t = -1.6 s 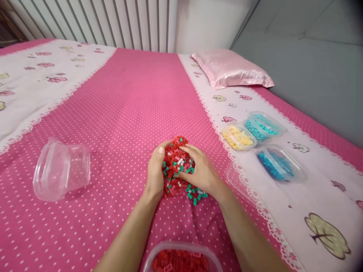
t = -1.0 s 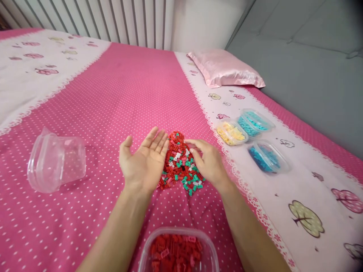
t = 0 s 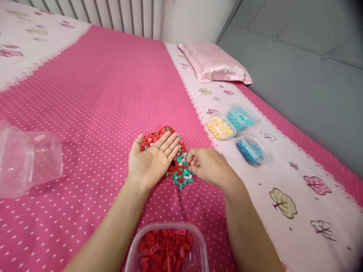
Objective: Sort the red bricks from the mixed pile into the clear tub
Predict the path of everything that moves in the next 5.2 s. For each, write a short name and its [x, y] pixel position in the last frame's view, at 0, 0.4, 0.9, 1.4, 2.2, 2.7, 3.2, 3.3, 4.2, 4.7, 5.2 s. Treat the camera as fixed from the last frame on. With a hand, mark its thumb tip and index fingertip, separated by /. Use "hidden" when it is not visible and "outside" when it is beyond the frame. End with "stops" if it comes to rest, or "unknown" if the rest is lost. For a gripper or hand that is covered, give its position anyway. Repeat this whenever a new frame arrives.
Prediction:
right hand: [194, 166]/[189, 164] [173, 149]/[171, 140] [198, 165]/[194, 164] [197, 169]/[192, 167] [194, 146]/[187, 142] [192, 163]/[181, 157] [193, 164]/[190, 161] [194, 162]/[191, 160] [191, 161]/[186, 159] [180, 148]/[178, 144] [196, 143]/[189, 136]

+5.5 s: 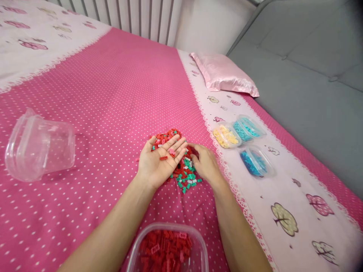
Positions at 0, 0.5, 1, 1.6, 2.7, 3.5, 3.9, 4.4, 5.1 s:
right hand: [193, 155]/[187, 144] [193, 154]/[187, 150] [204, 155]/[199, 145] [200, 152]/[198, 147] [201, 145]/[196, 135] [195, 153]/[191, 149] [195, 152]/[191, 148] [194, 146]/[191, 139] [186, 150]/[179, 143]

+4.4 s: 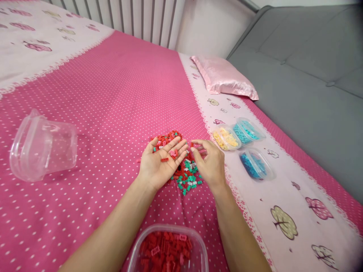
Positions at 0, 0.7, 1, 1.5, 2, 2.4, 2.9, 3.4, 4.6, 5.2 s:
right hand: [195, 148]/[191, 141] [187, 151]/[180, 145] [186, 152]/[180, 146] [187, 152]/[180, 145] [186, 151]/[180, 145] stops

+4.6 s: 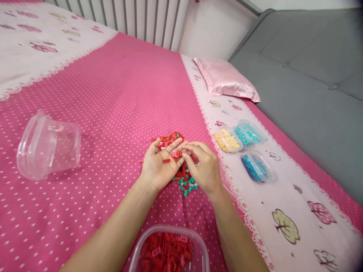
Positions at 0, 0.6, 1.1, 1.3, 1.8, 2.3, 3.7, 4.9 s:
right hand: [188, 153]/[181, 148] [187, 153]/[181, 149] [187, 153]/[181, 148] [187, 153]/[181, 149] [187, 153]/[181, 149] [187, 153]/[181, 149] [188, 153]/[181, 148] [199, 155]/[195, 148]

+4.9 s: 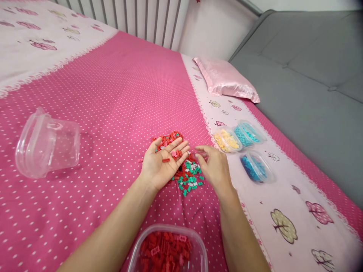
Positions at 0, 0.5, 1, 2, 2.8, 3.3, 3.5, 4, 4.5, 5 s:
clear tub of red bricks: [167, 252] [167, 252] [167, 252] [167, 252] [167, 252] [167, 252] [167, 252] [167, 252] [167, 252] [172, 245]
left hand: [165, 140]/[181, 138] [164, 139]/[181, 138] [164, 138]/[182, 138] [165, 139]/[181, 138] [165, 140]/[181, 138] [166, 140]/[181, 138] [165, 139]/[181, 138] [165, 140]/[181, 138] [161, 134]/[177, 134] [158, 127]/[177, 128]
right hand: [198, 154]/[194, 148] [193, 157]/[190, 152] [196, 150]/[193, 142] [202, 148]/[196, 140] [197, 159]/[192, 156] [200, 148]/[198, 145] [196, 147]/[193, 144] [192, 151]/[184, 148] [178, 253]/[174, 215] [191, 216]/[185, 217]

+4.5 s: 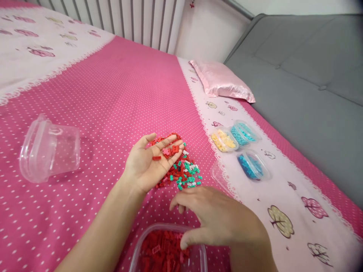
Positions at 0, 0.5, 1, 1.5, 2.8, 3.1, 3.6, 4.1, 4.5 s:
clear tub of red bricks: [168, 252] [172, 243] [179, 200] [176, 210] stops
pile of mixed red, green and white bricks: [178, 164] [178, 164] [178, 164] [178, 164] [176, 156] [177, 157] [179, 159] [175, 157] [175, 157]
handful of red bricks: [167, 153] [168, 151] [174, 161] hidden hidden hidden hidden hidden hidden
left hand: [159, 136]/[175, 136] [156, 130]/[174, 130] [174, 137]/[190, 147] [215, 178]/[220, 204] [174, 161]/[169, 139] [178, 154]/[174, 141] [176, 152]/[175, 140] [160, 151]/[165, 142] [149, 146]/[151, 139]
right hand: [178, 250]/[173, 214] [189, 214]/[184, 216] [191, 182]/[186, 182] [200, 185]/[198, 189] [183, 162]/[185, 143] [188, 158]/[187, 146] [198, 154]/[194, 148] [200, 153]/[194, 149] [201, 153]/[195, 149]

